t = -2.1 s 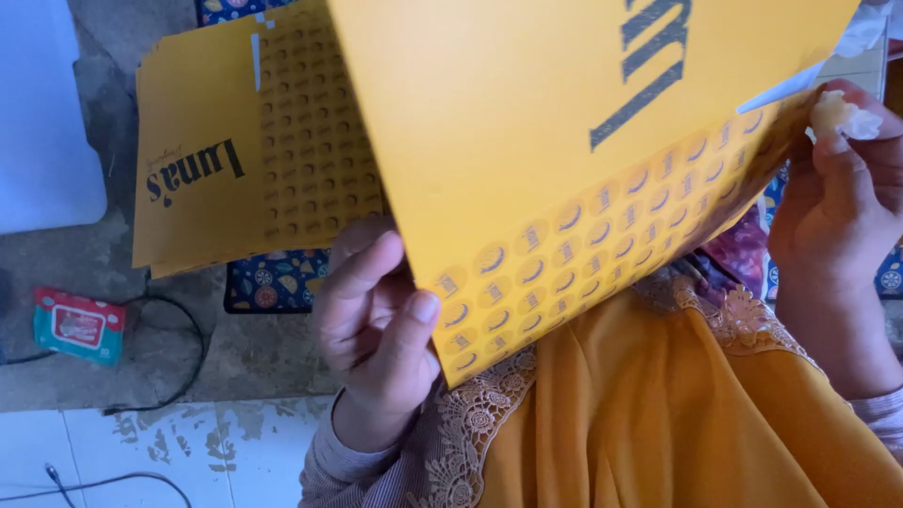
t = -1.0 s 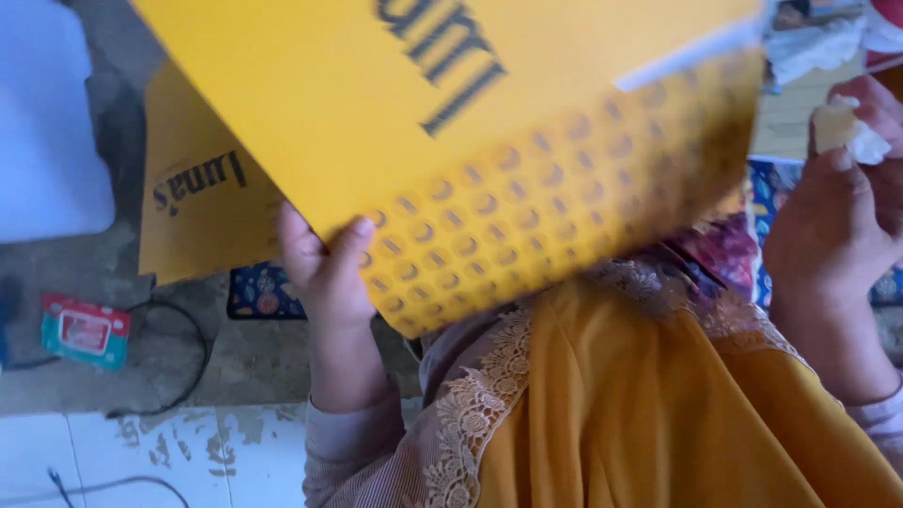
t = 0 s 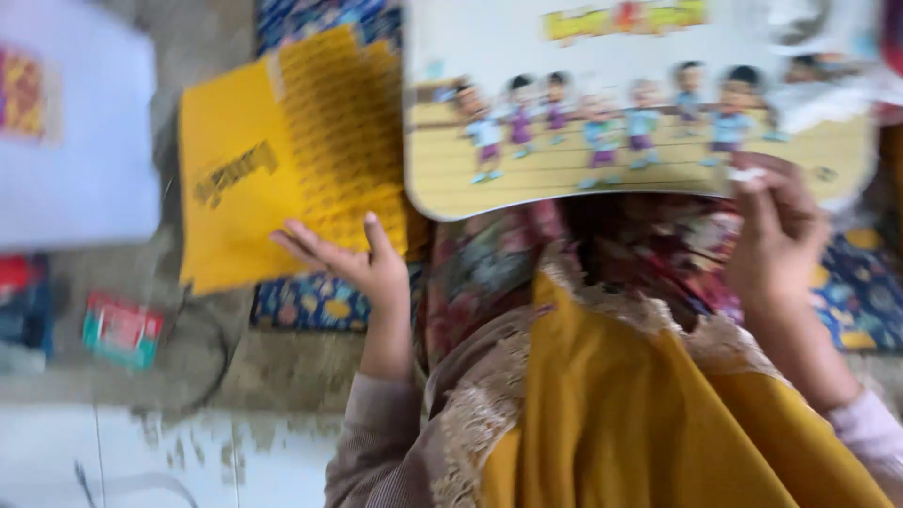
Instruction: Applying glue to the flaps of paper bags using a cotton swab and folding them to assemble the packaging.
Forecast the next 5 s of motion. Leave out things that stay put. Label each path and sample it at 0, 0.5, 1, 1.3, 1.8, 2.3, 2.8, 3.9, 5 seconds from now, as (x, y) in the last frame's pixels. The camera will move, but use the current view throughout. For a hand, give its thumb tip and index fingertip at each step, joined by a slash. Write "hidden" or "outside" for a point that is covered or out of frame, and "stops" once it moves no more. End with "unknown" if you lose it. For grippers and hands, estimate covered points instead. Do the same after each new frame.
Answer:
yellow Luna's paper bag: hidden outside outside outside (586, 41) (580, 65) (572, 69) (566, 95) (554, 92)
small crumpled white tissue wad: (748, 176) hidden hidden hidden hidden (669, 228) (690, 231) (793, 154) (793, 154)
left hand: (366, 215)/(290, 223) (622, 239)/(620, 198) (879, 225)/(857, 142) outside (448, 213)/(406, 184) (433, 110)/(404, 97) (418, 69)/(404, 53) (400, 117)/(376, 70) (390, 118)/(369, 70)
right hand: (746, 184)/(744, 186) outside outside (869, 295)/(897, 301) (642, 211)/(646, 214) (636, 218)/(649, 216) (650, 218)/(661, 222) (820, 177)/(829, 180) outside

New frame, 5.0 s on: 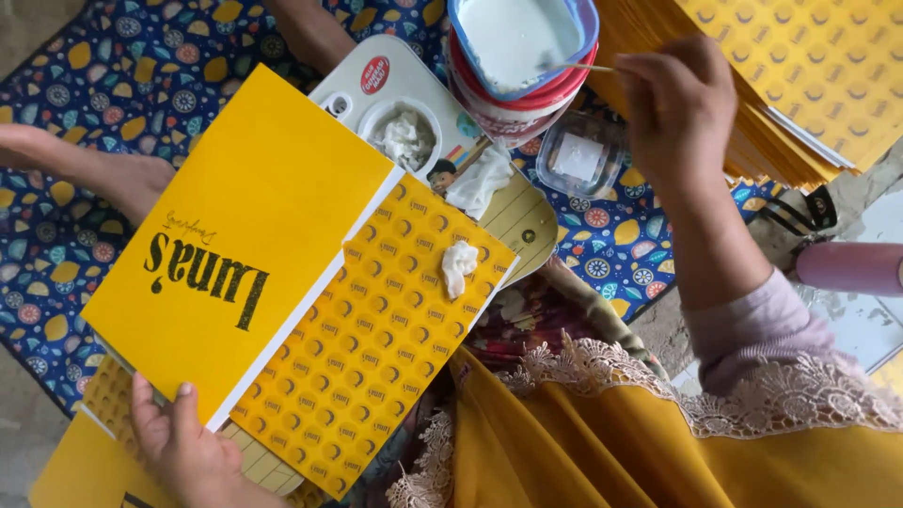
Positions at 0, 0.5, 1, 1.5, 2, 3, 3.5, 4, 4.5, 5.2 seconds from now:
yellow Luna's paper bag: (299, 282) (296, 282) (299, 285) (301, 279) (303, 267) (254, 307) (256, 316) (255, 320) (259, 316) (233, 332)
cotton swab glue applicator: (581, 65) (536, 45) (530, 58) (529, 64) (528, 92) (393, 282) (373, 322) (358, 358) (365, 341) (357, 393)
left hand: (184, 397)/(140, 373) (178, 395)/(129, 372) (181, 393)/(133, 372) (187, 389)/(140, 366) (193, 378)/(147, 363) (230, 404)/(185, 374) (252, 406)/(225, 397) (280, 404)/(235, 394) (283, 404)/(238, 389) (256, 421)/(218, 404)
right hand: (622, 67)/(622, 61) (569, 35)/(568, 27) (576, 45)/(571, 47) (572, 57)/(567, 56) (553, 92)/(550, 85) (420, 287)/(409, 293) (405, 316)/(397, 321) (394, 349)/(387, 349) (401, 337)/(394, 336) (392, 374)/(385, 375)

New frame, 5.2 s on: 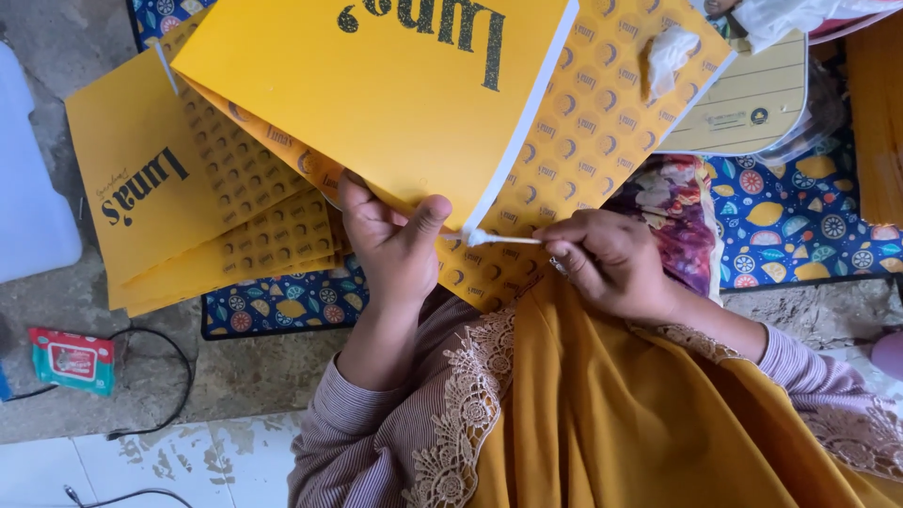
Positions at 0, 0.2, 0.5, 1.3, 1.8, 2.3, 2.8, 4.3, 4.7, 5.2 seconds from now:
yellow Luna's paper bag: (466, 93) (469, 93) (465, 90) (468, 85) (472, 85) (484, 90) (509, 93) (504, 104) (501, 107) (489, 116)
cotton swab glue applicator: (505, 238) (530, 201) (519, 209) (485, 239) (488, 237) (536, 185) (519, 215) (562, 159) (599, 97) (636, 55)
left hand: (441, 207)/(395, 166) (442, 209)/(395, 167) (439, 199)/(397, 171) (458, 176)/(405, 151) (458, 174)/(408, 152) (445, 183)/(415, 172) (436, 205)/(409, 172) (414, 236)/(410, 207) (413, 230)/(407, 193) (398, 245)/(390, 200)
right hand: (556, 240)/(544, 237) (580, 214)/(566, 209) (569, 219)/(556, 215) (533, 243)/(533, 240) (539, 245)/(531, 236) (585, 198)/(588, 203) (571, 220)/(572, 222) (622, 173)/(623, 187) (650, 131)/(650, 118) (676, 92)/(676, 76)

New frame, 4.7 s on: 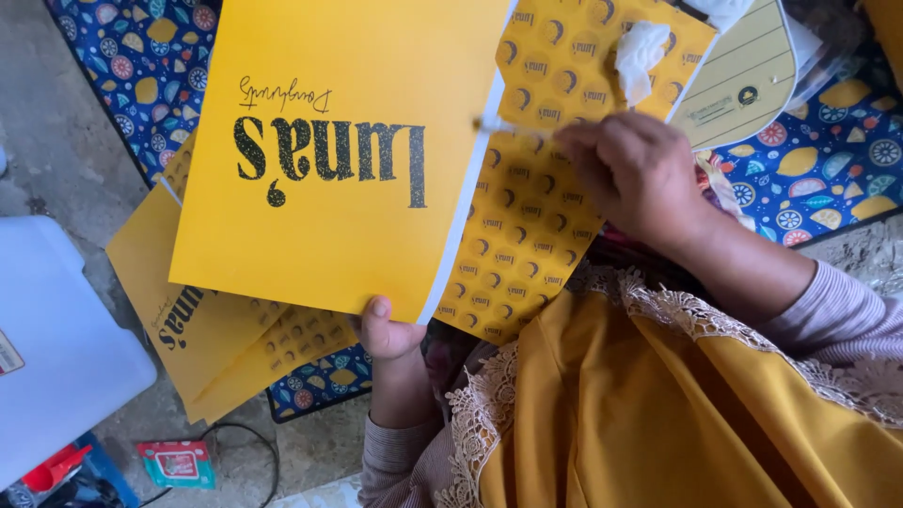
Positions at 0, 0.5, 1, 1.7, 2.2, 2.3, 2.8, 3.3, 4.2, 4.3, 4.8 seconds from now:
yellow Luna's paper bag: (435, 158) (436, 158) (437, 156) (440, 155) (441, 152) (440, 153) (438, 143) (429, 144) (407, 155) (419, 143) (419, 142)
cotton swab glue applicator: (515, 130) (536, 80) (516, 152) (511, 164) (530, 110) (528, 113) (477, 237) (484, 215) (438, 310) (452, 282) (444, 293)
left hand: (389, 296)/(370, 267) (388, 303)/(367, 268) (385, 308)/(360, 265) (386, 305)/(359, 263) (390, 301)/(360, 263) (387, 299)/(354, 256) (393, 282)/(347, 249) (384, 281)/(342, 246) (367, 284)/(346, 243) (384, 273)/(348, 233) (385, 266)/(355, 226)
right hand: (577, 145)/(570, 135) (590, 101)/(582, 89) (573, 156)/(567, 157) (572, 171)/(582, 180) (592, 122)/(586, 132) (584, 127)/(588, 132) (536, 236)/(541, 244) (541, 215)/(551, 225) (491, 299)/(477, 293) (511, 276)/(502, 270) (483, 285)/(513, 292)

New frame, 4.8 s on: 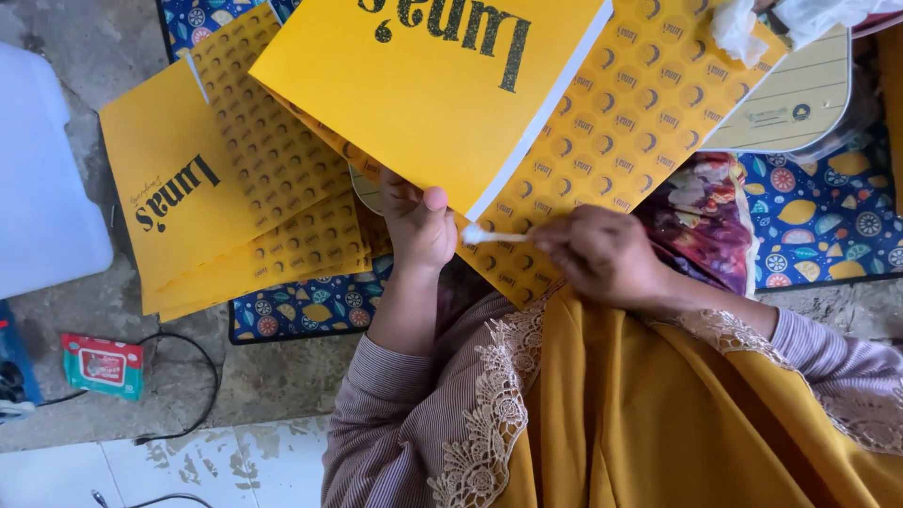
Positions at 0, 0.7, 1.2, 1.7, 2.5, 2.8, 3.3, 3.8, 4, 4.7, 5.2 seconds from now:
yellow Luna's paper bag: (511, 87) (518, 87) (513, 95) (526, 91) (507, 74) (506, 73) (503, 72) (507, 72) stops
cotton swab glue applicator: (498, 237) (570, 137) (608, 81) (631, 54) (604, 145) (531, 208) (500, 205) (501, 210) (503, 213) (518, 201) (521, 185)
left hand: (437, 201)/(415, 155) (425, 210)/(418, 176) (422, 221)/(409, 158) (412, 226)/(429, 157) (452, 139)/(426, 125) (470, 130)/(446, 134) (470, 131)/(450, 133) (468, 130)/(451, 132) (460, 130)/(444, 137) (449, 140)/(439, 151) (453, 148)/(438, 152)
right hand: (541, 237)/(567, 252) (613, 159)/(626, 167) (660, 100)/(654, 116) (673, 84)/(671, 75) (655, 168)/(643, 178) (579, 221)/(571, 208) (550, 213)/(539, 207) (552, 217)/(537, 210) (558, 224)/(542, 214) (567, 215)/(559, 202) (570, 200)/(574, 200)

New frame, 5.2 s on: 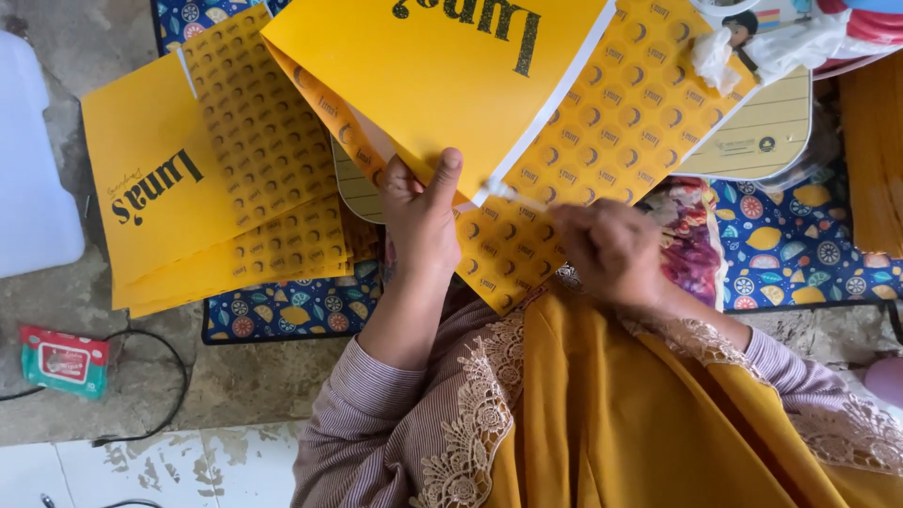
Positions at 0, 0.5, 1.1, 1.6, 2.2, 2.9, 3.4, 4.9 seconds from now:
yellow Luna's paper bag: (516, 90) (517, 89) (519, 91) (517, 96) (510, 105) (510, 104) (533, 97) (519, 84)
cotton swab glue applicator: (518, 198) (534, 181) (509, 214) (577, 136) (576, 132) (608, 90) (639, 54) hidden
left hand: (457, 156)/(441, 160) (455, 159)/(436, 160) (456, 162)/(438, 161) (455, 168)/(437, 163) (422, 193)/(409, 175) (413, 202)/(399, 180) (436, 199)/(430, 189) (341, 167)/(365, 144)
right hand: (564, 214)/(568, 215) (579, 200)/(582, 198) (561, 225)/(549, 218) (617, 163)/(616, 160) (618, 152)/(615, 158) (657, 109)/(645, 109) (678, 82)/(677, 73) (799, 177)/(817, 169)

